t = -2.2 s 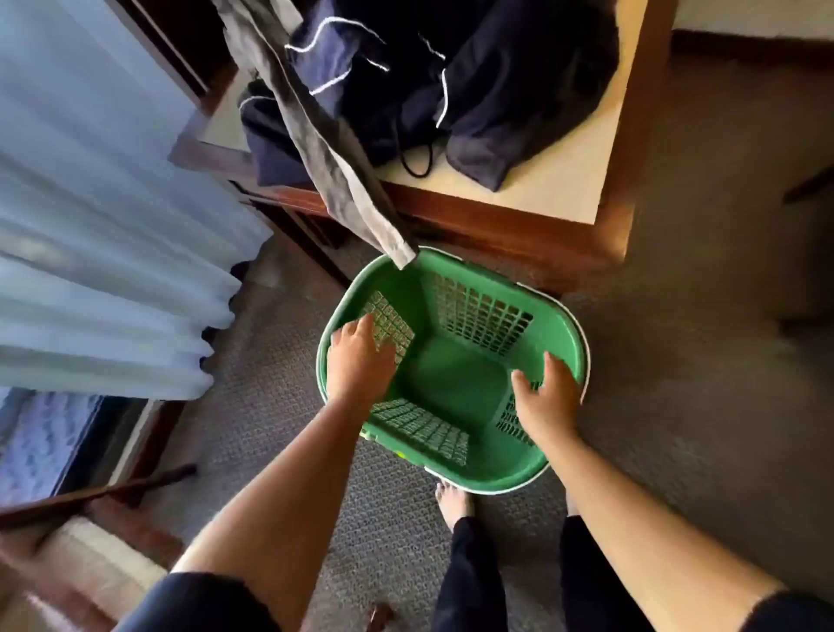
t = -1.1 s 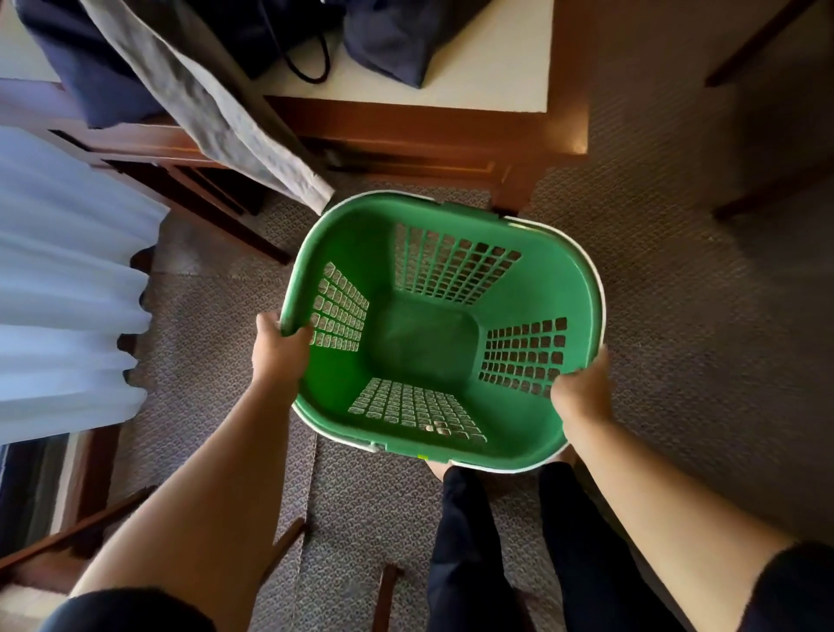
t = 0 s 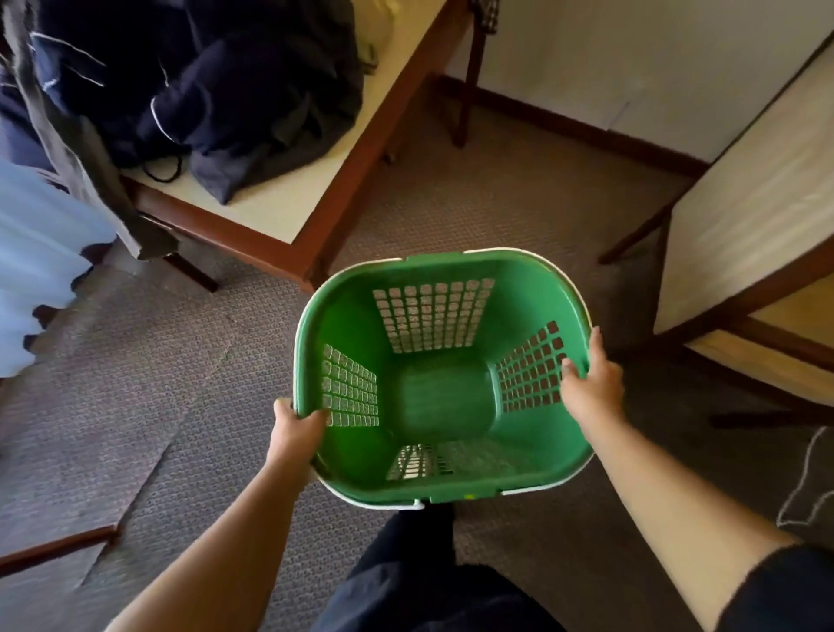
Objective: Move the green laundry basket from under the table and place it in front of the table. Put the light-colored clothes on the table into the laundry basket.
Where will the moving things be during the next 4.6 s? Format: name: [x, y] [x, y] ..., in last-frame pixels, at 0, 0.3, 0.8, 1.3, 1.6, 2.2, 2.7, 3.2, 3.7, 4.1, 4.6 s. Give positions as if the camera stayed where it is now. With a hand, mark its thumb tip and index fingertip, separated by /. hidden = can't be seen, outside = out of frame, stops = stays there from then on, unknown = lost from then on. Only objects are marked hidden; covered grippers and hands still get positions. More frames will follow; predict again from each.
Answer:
green laundry basket: [443, 382] [461, 348] [463, 302] [439, 288] [431, 292] [427, 278] stops
left hand: [324, 412]/[305, 407] [369, 401]/[347, 393] [443, 367]/[417, 364] [444, 348]/[418, 338] [429, 351]/[411, 347] [458, 272]/[418, 256] [417, 97]/[378, 52] outside outside outside outside
right hand: [567, 359]/[597, 324] [577, 288]/[595, 254] [539, 220]/[538, 185] [507, 273]/[494, 254] [508, 291]/[491, 274] [486, 258]/[465, 232] [463, 74]/[439, 27] outside outside outside outside

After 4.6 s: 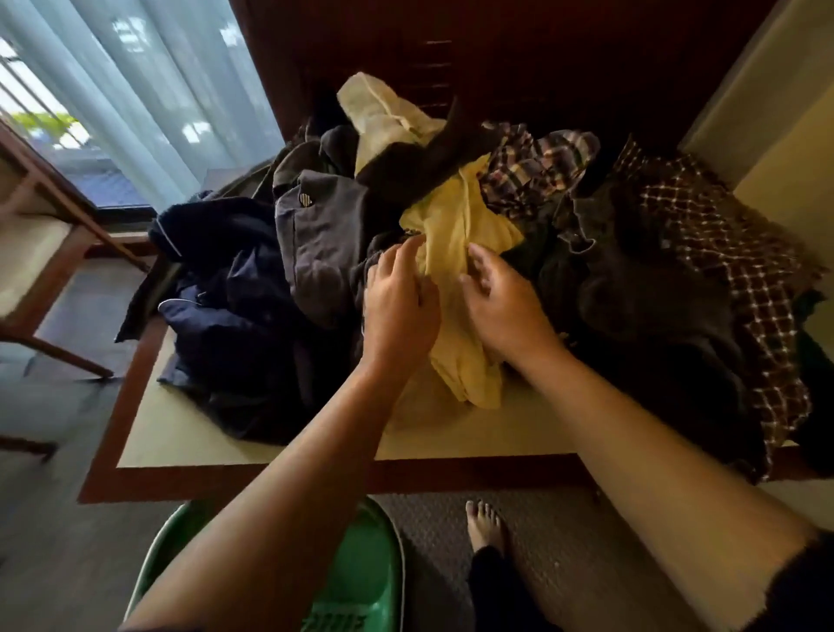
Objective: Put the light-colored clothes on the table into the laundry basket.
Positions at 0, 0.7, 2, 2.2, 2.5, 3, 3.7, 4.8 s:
yellow printed shirt: [456, 280] [457, 273] [395, 262] [393, 293] [403, 320] [440, 256] [473, 274] [471, 335]
cream knit garment: [382, 120] [382, 120] [382, 120] [382, 120] [382, 120] [382, 120] [423, 147] [466, 233]
left hand: [424, 280]/[419, 238] [408, 270]/[381, 231] [407, 307]/[406, 312] [343, 297]/[389, 300] [381, 303]/[361, 276] [396, 201]/[397, 186] [445, 171]/[404, 115] [521, 216]/[479, 157]
right hand: [461, 272]/[471, 241] [469, 224]/[455, 233] [414, 315]/[419, 281] [409, 290]/[439, 215] [409, 344]/[418, 225] [441, 231]/[460, 169] [497, 251]/[508, 191] [496, 238]/[520, 201]

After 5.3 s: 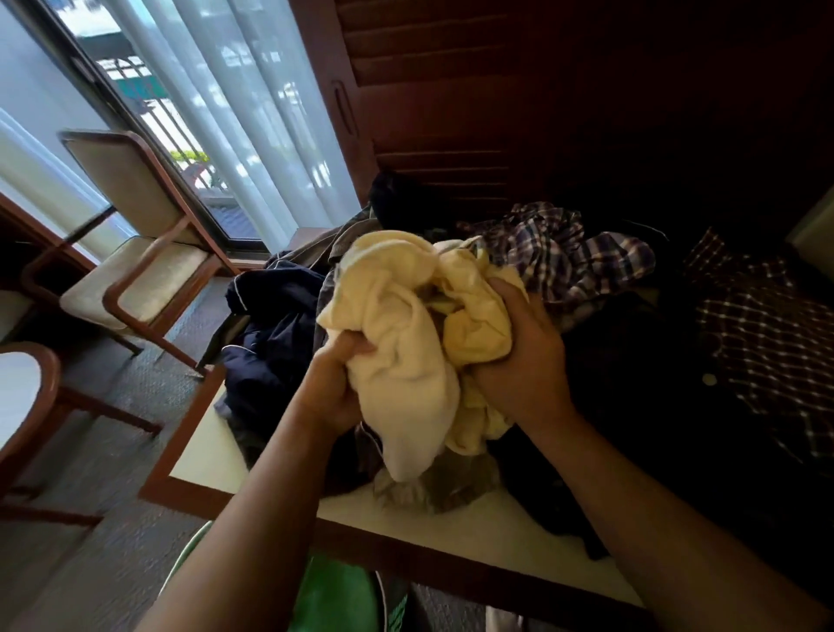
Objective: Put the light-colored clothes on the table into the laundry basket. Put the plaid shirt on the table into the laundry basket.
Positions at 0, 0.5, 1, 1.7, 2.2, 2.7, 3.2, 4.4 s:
yellow printed shirt: [476, 332] [319, 475] [280, 588] outside outside outside hidden hidden
cream knit garment: [394, 345] [196, 532] outside [233, 624] [328, 631] [328, 631] hidden hidden
purple plaid shirt: [563, 254] [563, 254] [563, 254] [563, 254] [563, 254] [563, 254] [563, 254] [505, 348]
left hand: [385, 356]/[404, 326] [177, 555]/[180, 532] outside outside outside/[186, 601] [289, 427]/[296, 393] [402, 299]/[401, 271] [498, 292]/[508, 277]
right hand: [457, 336]/[485, 282] [234, 535]/[250, 477] outside/[178, 607] outside/[206, 626] outside/[219, 592] [305, 449]/[303, 400] [461, 286]/[485, 256] [528, 333]/[558, 267]

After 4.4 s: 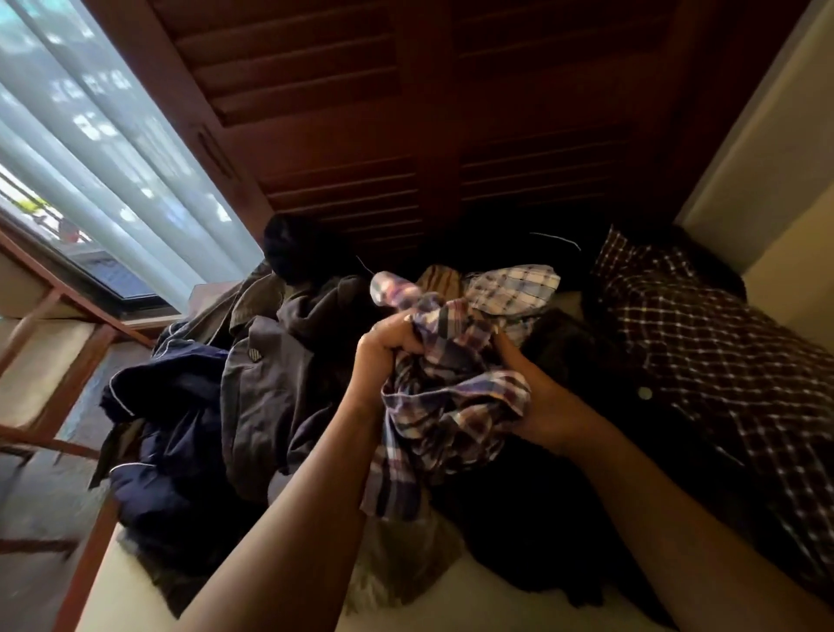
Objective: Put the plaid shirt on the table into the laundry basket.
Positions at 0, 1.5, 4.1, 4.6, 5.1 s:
purple plaid shirt: [446, 391] [520, 391] [309, 592] [275, 631] outside
light blue plaid garment: [512, 292] [507, 278] hidden hidden outside
left hand: [422, 355]/[427, 344] [494, 284]/[514, 251] unknown
right hand: [460, 416]/[479, 317] [538, 368]/[560, 332] outside outside outside

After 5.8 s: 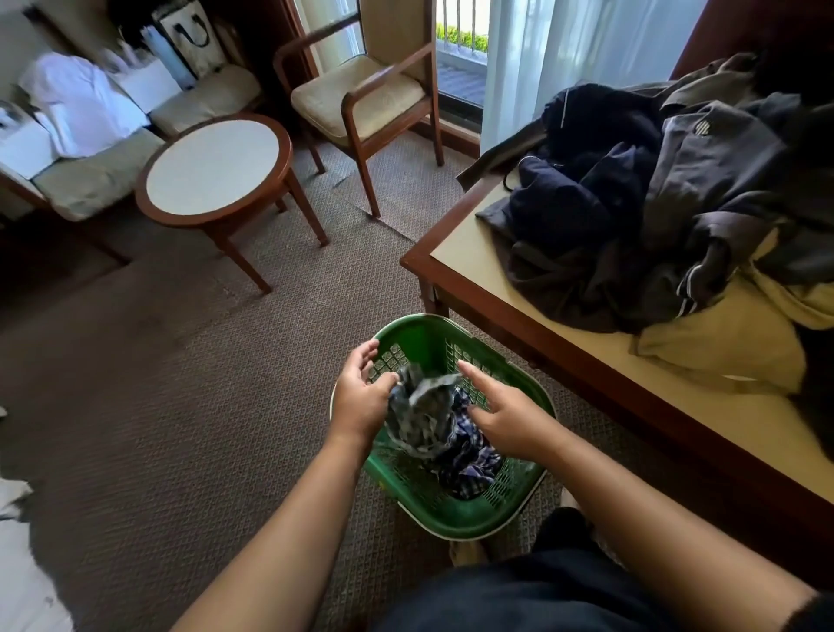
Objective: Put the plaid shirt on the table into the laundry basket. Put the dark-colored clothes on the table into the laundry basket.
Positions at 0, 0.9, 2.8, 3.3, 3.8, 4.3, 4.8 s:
dark grey polo shirt: [710, 182] [710, 182] hidden [793, 114] [705, 193] [636, 208] [556, 252]
left hand: [395, 375]/[382, 343] [577, 308]/[592, 277] unknown
right hand: [472, 405]/[459, 354] [607, 318]/[611, 279] unknown

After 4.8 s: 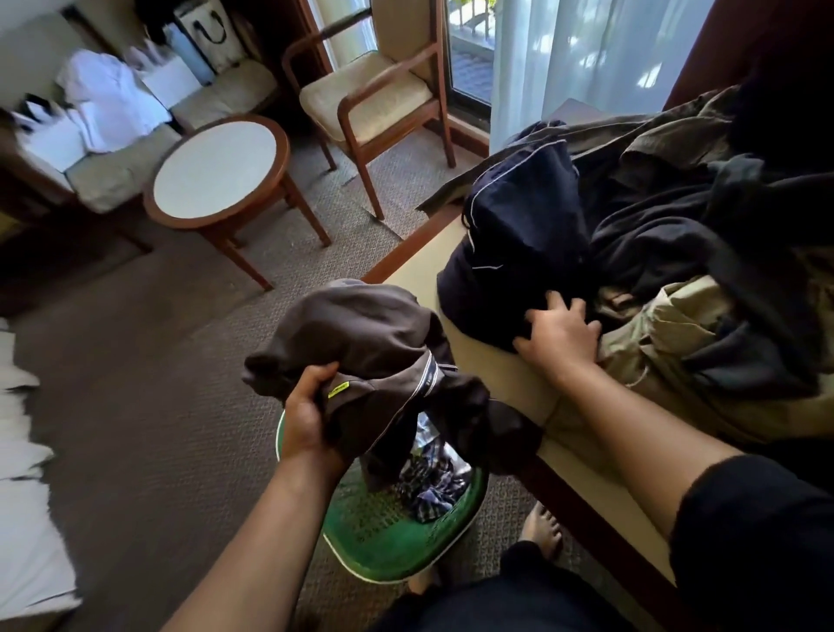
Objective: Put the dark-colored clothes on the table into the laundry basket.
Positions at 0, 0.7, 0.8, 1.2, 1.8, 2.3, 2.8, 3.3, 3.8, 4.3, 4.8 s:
dark grey polo shirt: [371, 371] [234, 493] [247, 497] outside outside outside outside outside hidden hidden hidden
navy pants with white piping: [521, 248] [518, 321] [522, 325] [486, 330] [396, 418] [375, 421] [391, 430] [418, 483] stops
left hand: [342, 366]/[364, 348] [296, 435]/[292, 424] [301, 439]/[298, 427] [324, 424]/[340, 416] [276, 503]/[306, 471] [229, 479]/[259, 459] [236, 496]/[252, 495] [328, 472]/[327, 428] [333, 468]/[339, 426] [390, 442]/[403, 407] [561, 350]/[574, 320]
right hand: [515, 341]/[526, 325] [434, 429]/[475, 408] [439, 439]/[485, 409] [400, 456]/[399, 454] [374, 410]/[417, 391] [342, 462]/[320, 453] [381, 444]/[395, 396] [402, 457]/[416, 415] [403, 456]/[413, 415] [409, 457]/[420, 414] [617, 362]/[645, 326]

